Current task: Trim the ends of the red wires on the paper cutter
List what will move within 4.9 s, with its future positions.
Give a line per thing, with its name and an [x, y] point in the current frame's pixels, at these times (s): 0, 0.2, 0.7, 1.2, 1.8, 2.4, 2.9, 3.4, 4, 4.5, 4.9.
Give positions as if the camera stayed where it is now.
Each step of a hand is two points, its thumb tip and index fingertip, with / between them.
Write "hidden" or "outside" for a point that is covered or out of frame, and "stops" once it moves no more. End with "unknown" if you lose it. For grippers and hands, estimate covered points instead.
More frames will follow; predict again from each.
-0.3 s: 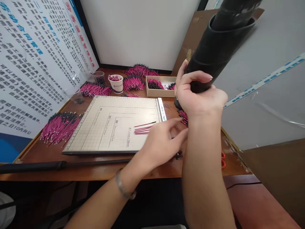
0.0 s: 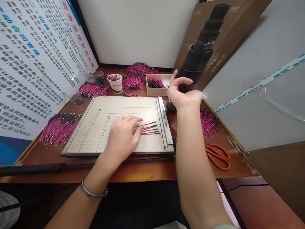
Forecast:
black heat gun: [188, 80] [183, 87] [183, 91] [182, 95] stops
small bunch of red wires with black tips: [147, 129] [147, 130] [141, 135] [141, 134] [142, 134] [143, 136] [144, 129] [132, 134] stops
left hand: [142, 125]/[144, 124] [144, 125]/[145, 129] [142, 134]/[141, 136] [142, 133]/[139, 137] [136, 130]/[132, 140] [141, 146]/[134, 145] [144, 133]/[141, 131] [135, 134]/[136, 136] [134, 136]/[134, 136] [135, 139]/[135, 137] [136, 139]/[136, 137]
right hand: [188, 83]/[189, 73] [185, 91]/[186, 85] [181, 91]/[177, 84] [156, 151]/[152, 154] [146, 138]/[146, 138] unknown

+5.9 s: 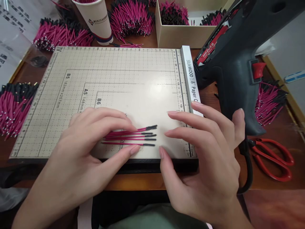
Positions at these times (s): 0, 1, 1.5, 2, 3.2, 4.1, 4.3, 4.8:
small bunch of red wires with black tips: [130, 137] [130, 138] [129, 139] [127, 140] [122, 141] stops
left hand: [137, 141]/[136, 133] [135, 133]/[135, 128] [137, 136]/[133, 128] [136, 143]/[135, 128] [125, 139]/[145, 137] [130, 142]/[138, 145] [129, 144]/[139, 145] [127, 141]/[140, 148]
right hand: [167, 143]/[166, 139] [165, 142]/[163, 147] [166, 140]/[162, 145] [164, 131]/[160, 141] [147, 141]/[149, 145] [147, 143]/[145, 149] stops

